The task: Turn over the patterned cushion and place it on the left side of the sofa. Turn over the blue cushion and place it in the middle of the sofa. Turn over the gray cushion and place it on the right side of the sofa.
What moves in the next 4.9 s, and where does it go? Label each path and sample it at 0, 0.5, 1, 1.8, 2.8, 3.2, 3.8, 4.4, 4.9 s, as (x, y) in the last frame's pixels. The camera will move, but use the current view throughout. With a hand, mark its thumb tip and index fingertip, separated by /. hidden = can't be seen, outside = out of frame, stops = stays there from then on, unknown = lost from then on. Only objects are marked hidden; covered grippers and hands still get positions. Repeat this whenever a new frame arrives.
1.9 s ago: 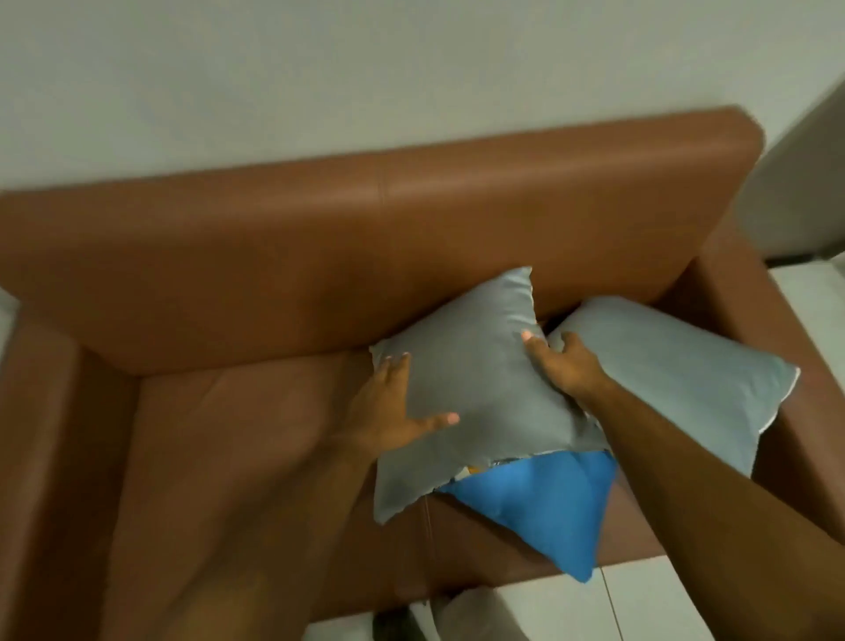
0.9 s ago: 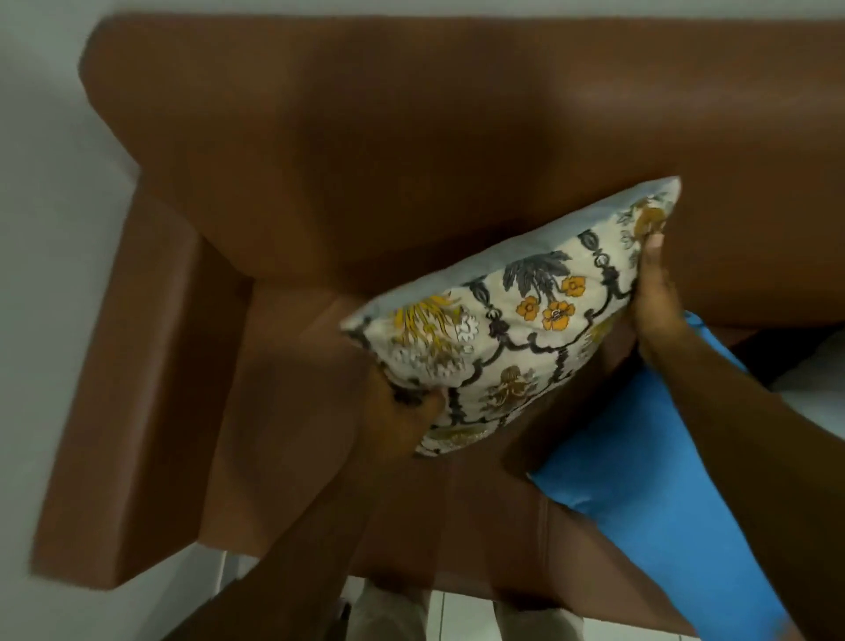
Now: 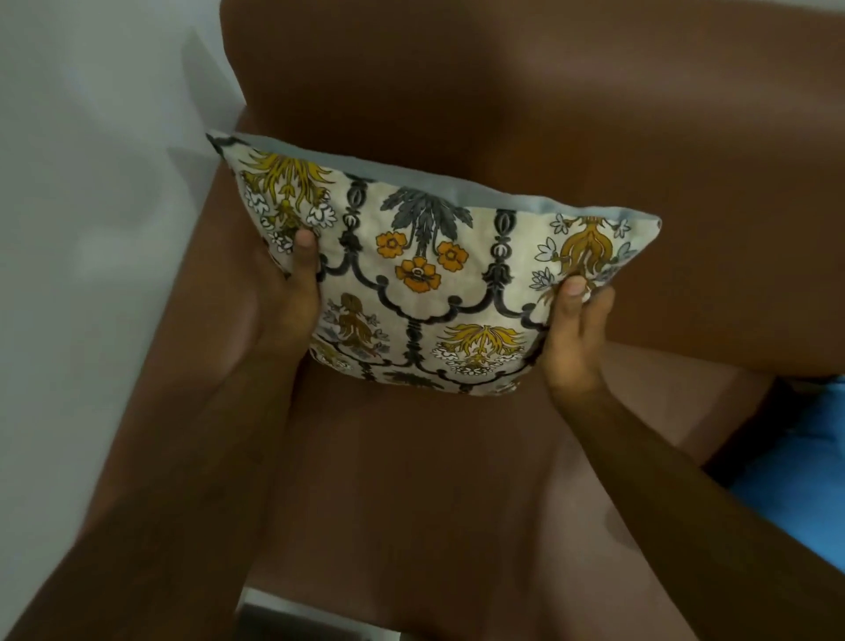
cream floral cushion with gray back: (422, 278) (406, 279) (302, 291) stops
blue cushion with fan pattern: (799, 473) (799, 473) (799, 473) outside (728, 359) (721, 356) (629, 335) stops
left hand: (306, 231)/(266, 206) (332, 236)/(260, 218) (535, 419)/(472, 401) (795, 483)/(701, 454) (770, 316)/(635, 265) (790, 330)/(668, 269) outside/(824, 483) outside outside
right hand: (575, 274)/(567, 275) (579, 248)/(571, 238) (841, 404)/(793, 405) outside outside outside outside outside outside

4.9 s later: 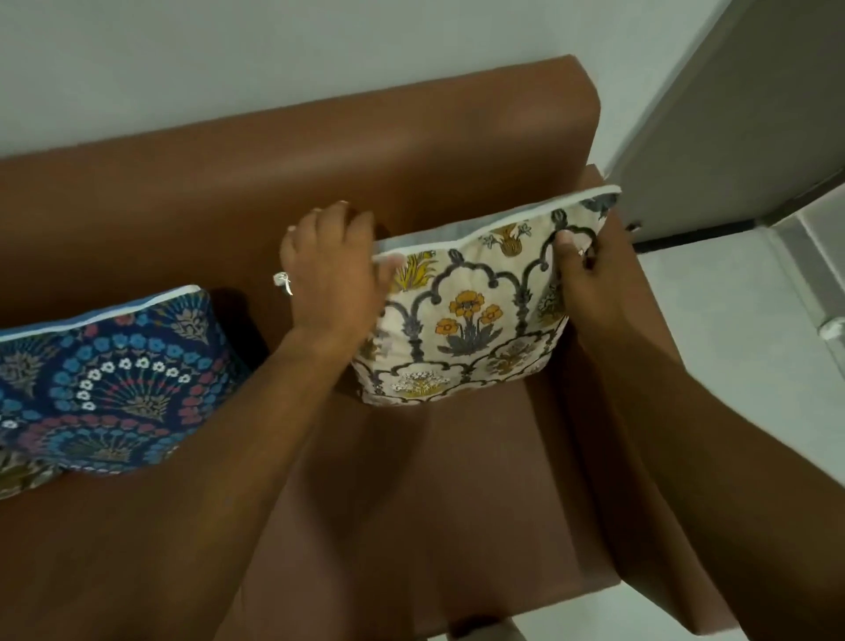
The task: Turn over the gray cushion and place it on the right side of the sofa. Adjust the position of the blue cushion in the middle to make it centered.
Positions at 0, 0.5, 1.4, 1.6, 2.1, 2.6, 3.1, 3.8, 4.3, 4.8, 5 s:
blue cushion with fan pattern: (108, 386) (108, 386) (108, 386) (108, 386) (108, 386) (108, 386) (108, 386) (176, 378) (159, 311) (171, 341) (190, 340)
gray-backed floral cushion with white zipper: (462, 304) (446, 313) (509, 260) (496, 272) (490, 277) (478, 291) (482, 308) stops
left hand: (406, 254)/(363, 213) (466, 319)/(412, 234) (487, 279)/(423, 242) (474, 283)/(408, 250) (463, 268)/(399, 258) (447, 287)/(409, 239) (352, 336)/(288, 275) (73, 416)/(38, 338) outside (23, 388)/outside (32, 392)/outside
right hand: (569, 227)/(589, 192) (564, 249)/(544, 259) (625, 218)/(616, 240) (613, 231)/(603, 243) (602, 230)/(618, 244) (574, 247)/(585, 242) (431, 309)/(464, 271) (168, 387)/(199, 351) (43, 263)/(137, 299) (62, 291)/(152, 251) (104, 321)/(187, 277)

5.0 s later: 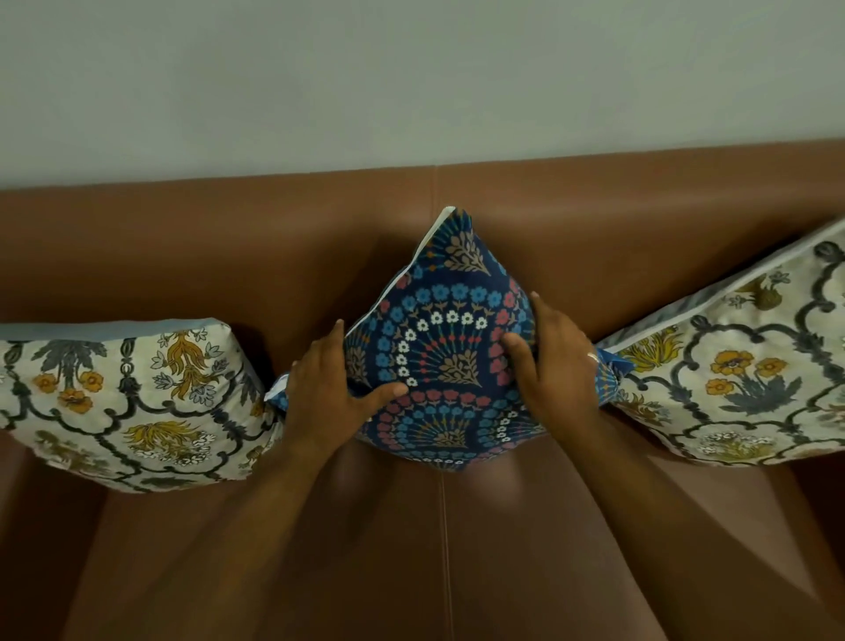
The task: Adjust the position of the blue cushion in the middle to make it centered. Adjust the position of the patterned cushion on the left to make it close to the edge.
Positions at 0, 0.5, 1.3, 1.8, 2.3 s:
cream floral cushion with gray back: (129, 403) (129, 403) (166, 386) (171, 376) (176, 387)
blue cushion with fan pattern: (442, 354) (462, 373) stops
left hand: (409, 380)/(339, 318) (325, 391)/(262, 334) outside outside outside
right hand: (510, 322)/(535, 293) (431, 351)/(452, 320) (128, 403)/(173, 387) (76, 345)/(164, 339) (105, 344)/(175, 311)

